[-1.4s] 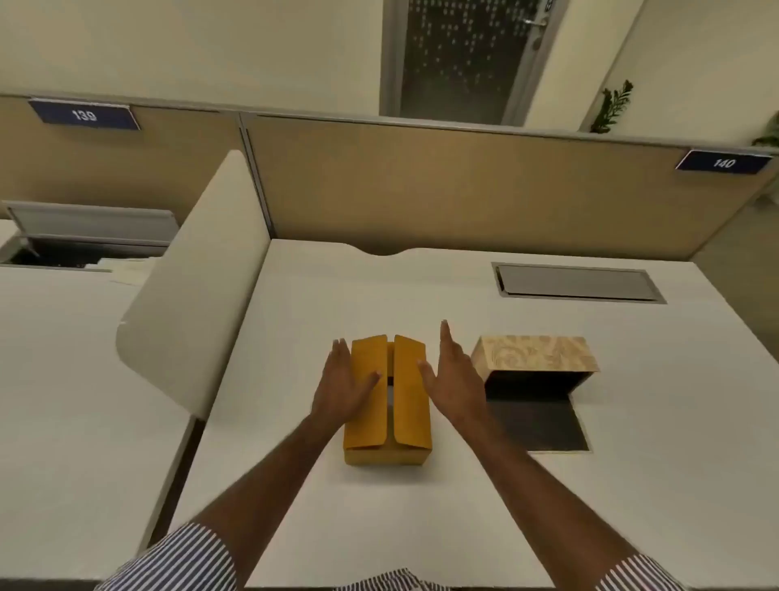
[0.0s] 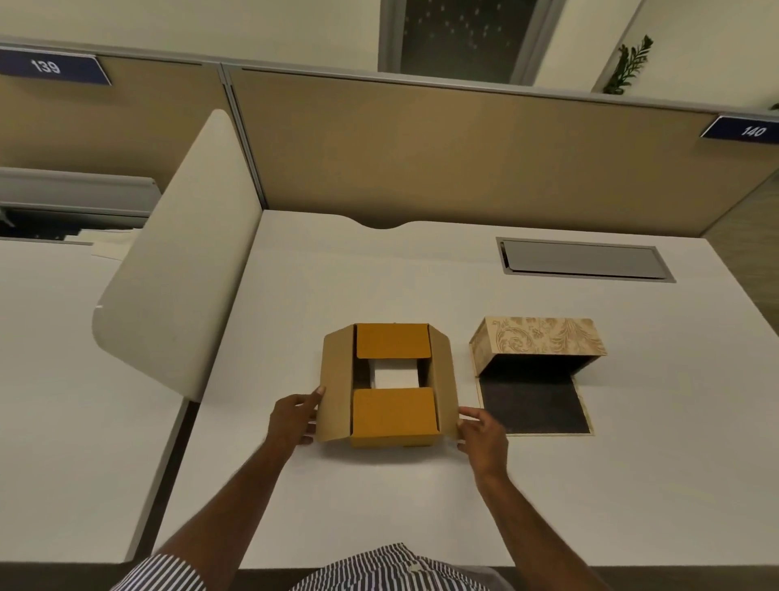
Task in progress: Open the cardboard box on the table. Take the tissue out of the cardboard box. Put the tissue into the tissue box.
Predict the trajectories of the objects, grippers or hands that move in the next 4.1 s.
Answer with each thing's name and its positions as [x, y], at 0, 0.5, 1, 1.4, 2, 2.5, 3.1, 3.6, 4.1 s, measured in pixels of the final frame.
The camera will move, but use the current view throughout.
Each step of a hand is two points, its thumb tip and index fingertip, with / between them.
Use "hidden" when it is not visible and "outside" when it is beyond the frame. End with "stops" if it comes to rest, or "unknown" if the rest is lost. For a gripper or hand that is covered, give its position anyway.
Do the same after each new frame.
stack of white tissues: [394, 375] [394, 375] [394, 375] [394, 375] [394, 375] [397, 379] [403, 380] [413, 348] [475, 372]
left hand: [322, 387]/[317, 402] [317, 372]/[293, 358] [384, 354]/[386, 303] [374, 297]/[351, 259] [383, 315]/[372, 279] [408, 367]/[365, 356] [417, 371]/[397, 371] [432, 361]/[393, 333] [497, 390]/[492, 345]
right hand: [462, 420]/[458, 411] [475, 407]/[478, 381] [388, 395]/[390, 376] [407, 449]/[395, 417] [397, 450]/[420, 373] [396, 327]/[407, 303] [403, 323]/[412, 301] [433, 284]/[433, 256] [497, 387]/[494, 310]

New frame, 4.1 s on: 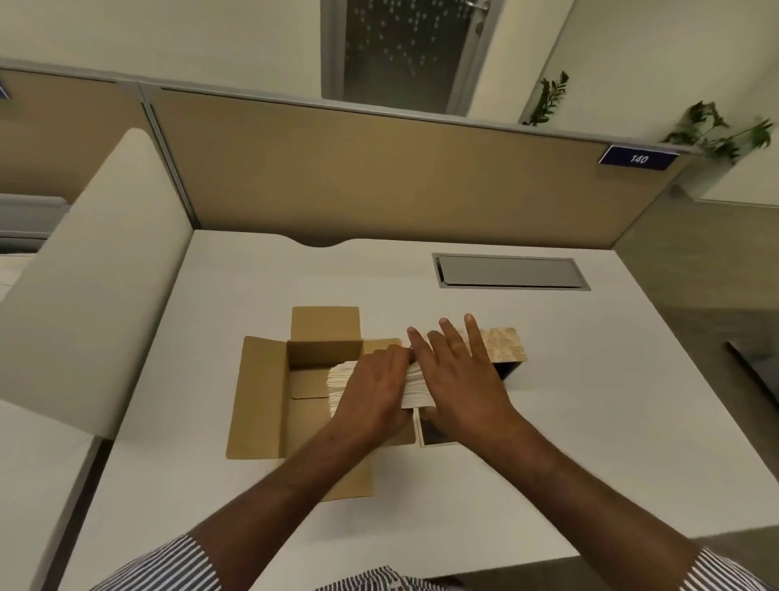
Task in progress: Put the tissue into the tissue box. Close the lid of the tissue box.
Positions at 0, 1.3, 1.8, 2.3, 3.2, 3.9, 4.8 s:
stack of white tissues: [396, 386] [479, 411] [484, 402] [480, 406] [475, 389] [475, 390] hidden
beige patterned tissue box: [497, 359] [497, 359] [497, 359] [497, 359] [497, 359] [497, 359] [492, 383]
left hand: [417, 402]/[412, 358] [447, 435]/[439, 384] [456, 427]/[432, 387] [450, 431]/[431, 393] [436, 379]/[420, 386] [423, 376]/[407, 374] [432, 369]/[449, 373]
right hand: [417, 399]/[410, 325] [506, 432]/[493, 389] [519, 419]/[518, 382] [514, 429]/[510, 392] [506, 378]/[502, 383] [529, 371]/[520, 374] [528, 372]/[522, 368]

